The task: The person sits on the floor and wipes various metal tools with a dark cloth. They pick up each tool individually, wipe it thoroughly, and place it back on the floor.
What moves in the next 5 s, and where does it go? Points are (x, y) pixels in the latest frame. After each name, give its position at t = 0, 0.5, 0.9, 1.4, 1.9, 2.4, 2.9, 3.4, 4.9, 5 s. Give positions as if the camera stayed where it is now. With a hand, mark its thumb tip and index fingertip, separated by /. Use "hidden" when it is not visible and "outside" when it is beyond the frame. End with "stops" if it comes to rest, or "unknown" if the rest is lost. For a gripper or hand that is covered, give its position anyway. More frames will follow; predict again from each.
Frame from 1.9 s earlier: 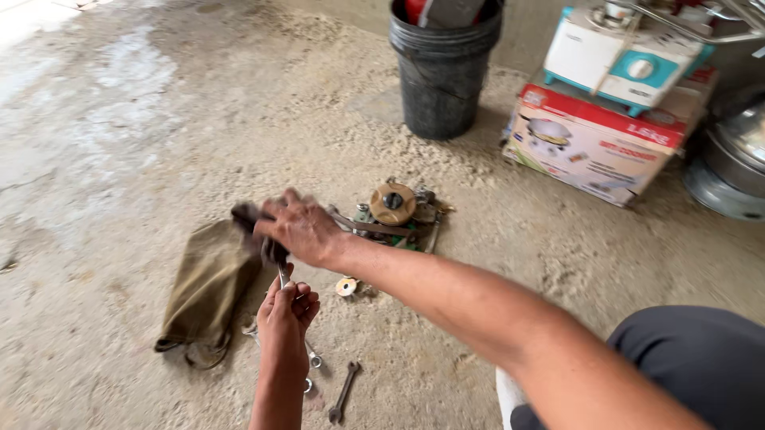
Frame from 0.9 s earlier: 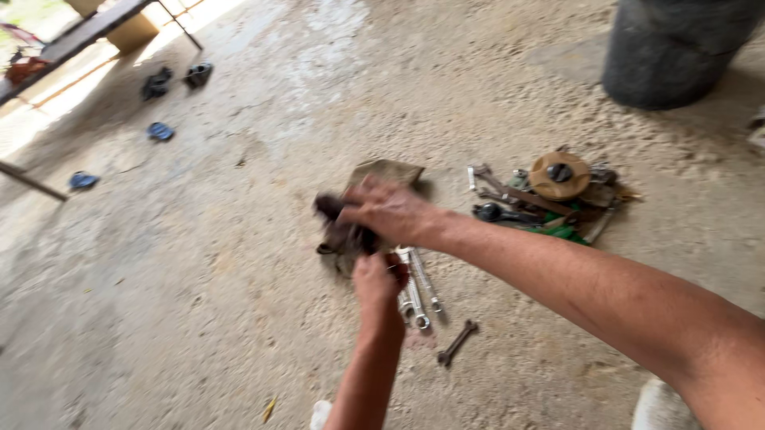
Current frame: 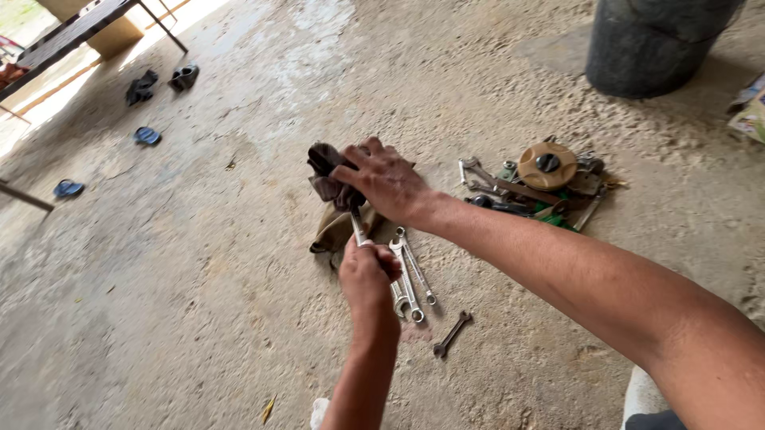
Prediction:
dark cloth: (333, 177) (331, 212) (336, 211) (407, 219) (454, 263) (465, 265) (473, 275) (436, 257) (419, 219) (437, 204)
small silver combination wrench: (359, 229) (387, 234) (408, 238) (432, 243) (413, 252) (417, 230) (418, 242) stops
small dark open-end wrench: (452, 334) (452, 334) (452, 334) (452, 334) (452, 334) (452, 334) (443, 306) (414, 250) hidden hidden
left hand: (362, 247)/(369, 239) (352, 242)/(364, 244) (349, 237)/(361, 239) (423, 251)/(429, 243) (433, 292)/(431, 281) (444, 284)/(424, 280) (449, 316)/(438, 324) (412, 250)/(419, 250) (422, 241)/(416, 220) (427, 245)/(414, 224)
right hand: (352, 192)/(324, 185) (373, 225)/(334, 211) (375, 216)/(337, 201) (423, 203)/(394, 203) (462, 268)/(454, 244) (464, 267)/(467, 252) (473, 283)/(473, 263) (428, 260)/(434, 235) (438, 215)/(423, 216) (465, 215)/(438, 206)

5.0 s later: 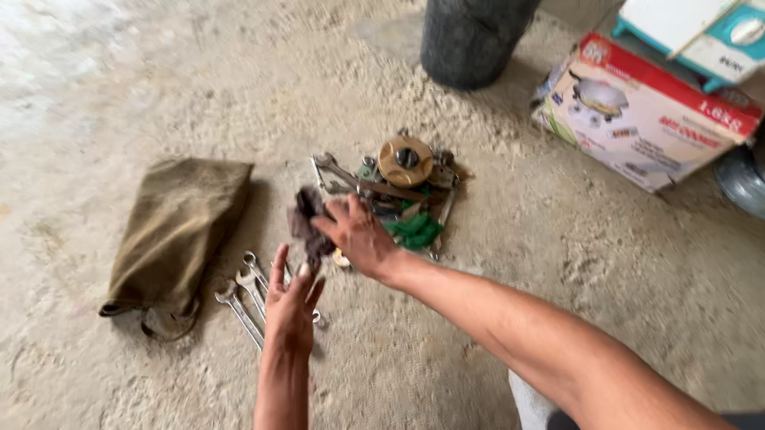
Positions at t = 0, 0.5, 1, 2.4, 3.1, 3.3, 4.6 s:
dark cloth: (312, 225) (278, 247) (331, 244) (342, 256) (364, 199) (363, 212) (360, 213)
black-handled cutting pliers: (365, 213) (365, 213) (365, 213) (365, 213) (354, 198) (358, 204) (383, 244)
left hand: (306, 278)/(283, 251) (289, 267)/(272, 249) (316, 285)/(295, 256) (311, 284)/(301, 286) (347, 216)/(341, 194) (353, 219)/(347, 207) (337, 185)/(340, 187)
right hand: (348, 235)/(313, 227) (300, 256)/(287, 234) (315, 239)/(319, 231) (332, 256)/(349, 227) (360, 197)/(368, 165) (361, 210)/(366, 188) (350, 194)/(347, 206)

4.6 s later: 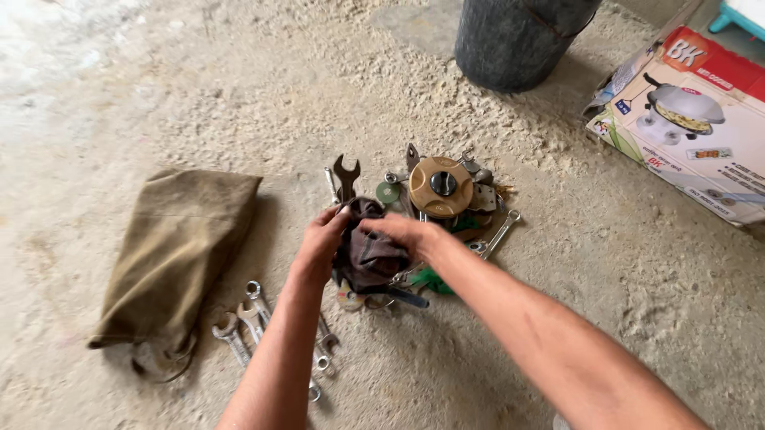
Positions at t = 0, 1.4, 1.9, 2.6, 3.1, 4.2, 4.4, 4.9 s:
dark cloth: (371, 247) (383, 309) (405, 211) (306, 323) (307, 271) (281, 346) (277, 322) (288, 331)
large rusty open-end wrench: (347, 203) (337, 267) (340, 273) (320, 323) (289, 327) (266, 335) (273, 344) (281, 333)
grey steel open-end wrench: hidden hidden (345, 282) (326, 304) (307, 326) (286, 306) (297, 314) (306, 309)
black-handled cutting pliers: (397, 294) (370, 274) (365, 251) stops
left hand: (345, 211)/(349, 211) (344, 264)/(347, 251) (336, 271)/(337, 256) (323, 326)/(323, 301) (291, 320)/(264, 282) (266, 316)/(248, 294) (281, 327)/(263, 296) (285, 322)/(271, 289)
right hand: (359, 225)/(355, 237) (369, 292)/(365, 279) (399, 212)/(424, 179) (338, 309)/(314, 310) (329, 262)/(327, 263) (305, 358)/(287, 350) (303, 309)/(288, 311) (320, 299)/(301, 314)

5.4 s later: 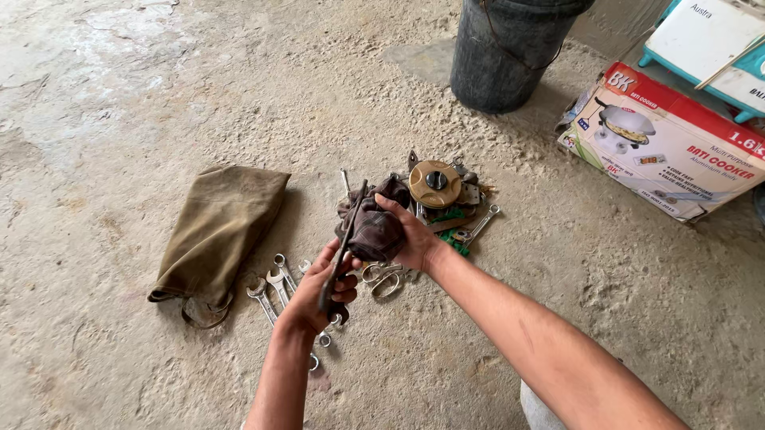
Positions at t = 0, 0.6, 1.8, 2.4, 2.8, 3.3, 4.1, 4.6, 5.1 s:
dark cloth: (374, 223) (387, 211) (335, 230) (318, 247) (325, 218) (326, 293) (343, 234) (360, 294) (343, 291)
large rusty open-end wrench: (341, 257) (343, 278) (292, 265) (305, 259) (343, 259) (305, 268) (336, 286) (331, 259) (325, 228)
grey steel open-end wrench: (348, 245) (361, 244) (334, 264) (320, 239) (316, 263) (314, 245) (324, 264) (319, 263) (315, 263)
left hand: (344, 255)/(348, 232) (339, 257)/(342, 246) (300, 256)/(300, 251) (284, 261)/(283, 257) (286, 260)/(287, 252) (276, 275)/(271, 267) (297, 273)/(301, 274) (340, 301)/(340, 292) (331, 294)/(334, 284)
right hand: (379, 196)/(360, 214) (380, 191)/(381, 192) (364, 225)/(341, 232) (335, 241)/(323, 242) (349, 219)/(345, 222) (330, 297)/(313, 281) (346, 235)/(350, 207) (346, 289)/(342, 280) (335, 285)/(342, 269)

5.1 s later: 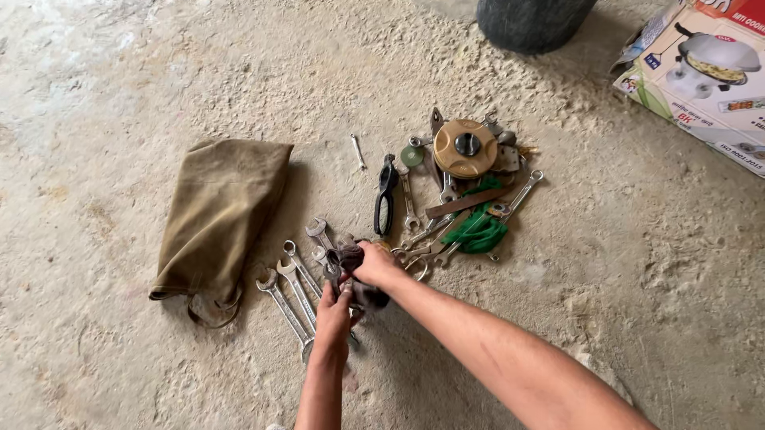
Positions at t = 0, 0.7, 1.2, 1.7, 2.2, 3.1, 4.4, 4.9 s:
dark cloth: (360, 275) (374, 230) (341, 272) (328, 221) (295, 263) (317, 277) (421, 233) (422, 236)
small dark open-end wrench: hidden (326, 295) (316, 281) (332, 292) hidden hidden (327, 291) (327, 291)
large rusty open-end wrench: (339, 284) (335, 256) stops
left hand: (347, 286)/(350, 273) (326, 283)/(320, 268) (305, 260)/(328, 259) (323, 262)/(336, 273) (276, 253)/(326, 260) (292, 270)/(325, 284) (391, 248)/(385, 222) (422, 279)/(399, 250)
right hand: (351, 269)/(357, 250) (369, 221)/(384, 204) (357, 272)/(350, 266) (357, 233)/(326, 230) (324, 254)/(315, 256) (344, 270)/(322, 268) (424, 243)/(432, 210) (448, 257)/(430, 228)

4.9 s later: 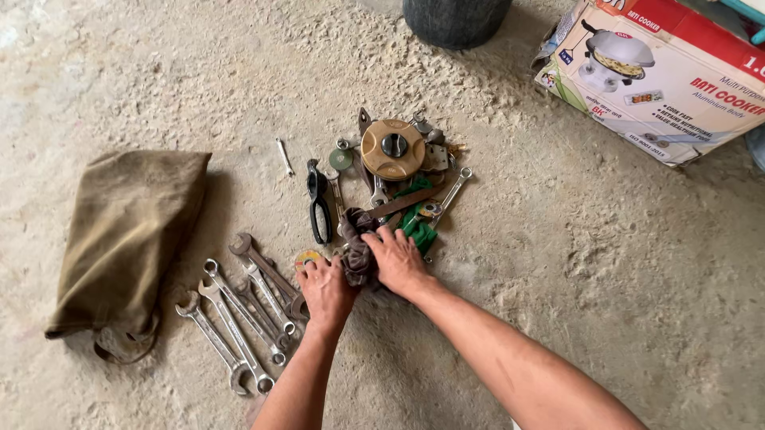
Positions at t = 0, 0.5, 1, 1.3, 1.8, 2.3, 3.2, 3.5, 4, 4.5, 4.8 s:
dark cloth: (359, 245) (400, 214) (369, 161) (397, 215) (401, 226) (352, 243) (237, 301) (309, 252) (268, 229) (291, 294) (368, 256)
metal scissors: (348, 276) (357, 266) (347, 213) (361, 195) stops
silver ring spanner: (382, 257) (382, 257) (382, 257) (379, 256) (373, 254) (342, 261) (248, 236) (273, 289) (267, 268) (252, 298) (254, 307)
left hand: (360, 289)/(336, 260) (341, 252)/(352, 255) (340, 202)/(345, 198) (327, 229)/(306, 220) (372, 262)/(366, 256) (346, 266)/(357, 276) (253, 298)/(261, 287) (271, 314)/(273, 277) (268, 293)/(280, 292) (271, 322)/(261, 310) (312, 300)/(279, 306)
right hand: (387, 264)/(367, 236) (401, 205)/(404, 205) (366, 153)/(380, 131) (397, 209)/(409, 192) (408, 217)/(417, 205) (355, 258)/(344, 219) (262, 289)/(232, 277) (287, 225)/(291, 232) (258, 258)/(239, 224) (296, 312)/(292, 267) (358, 252)/(373, 234)

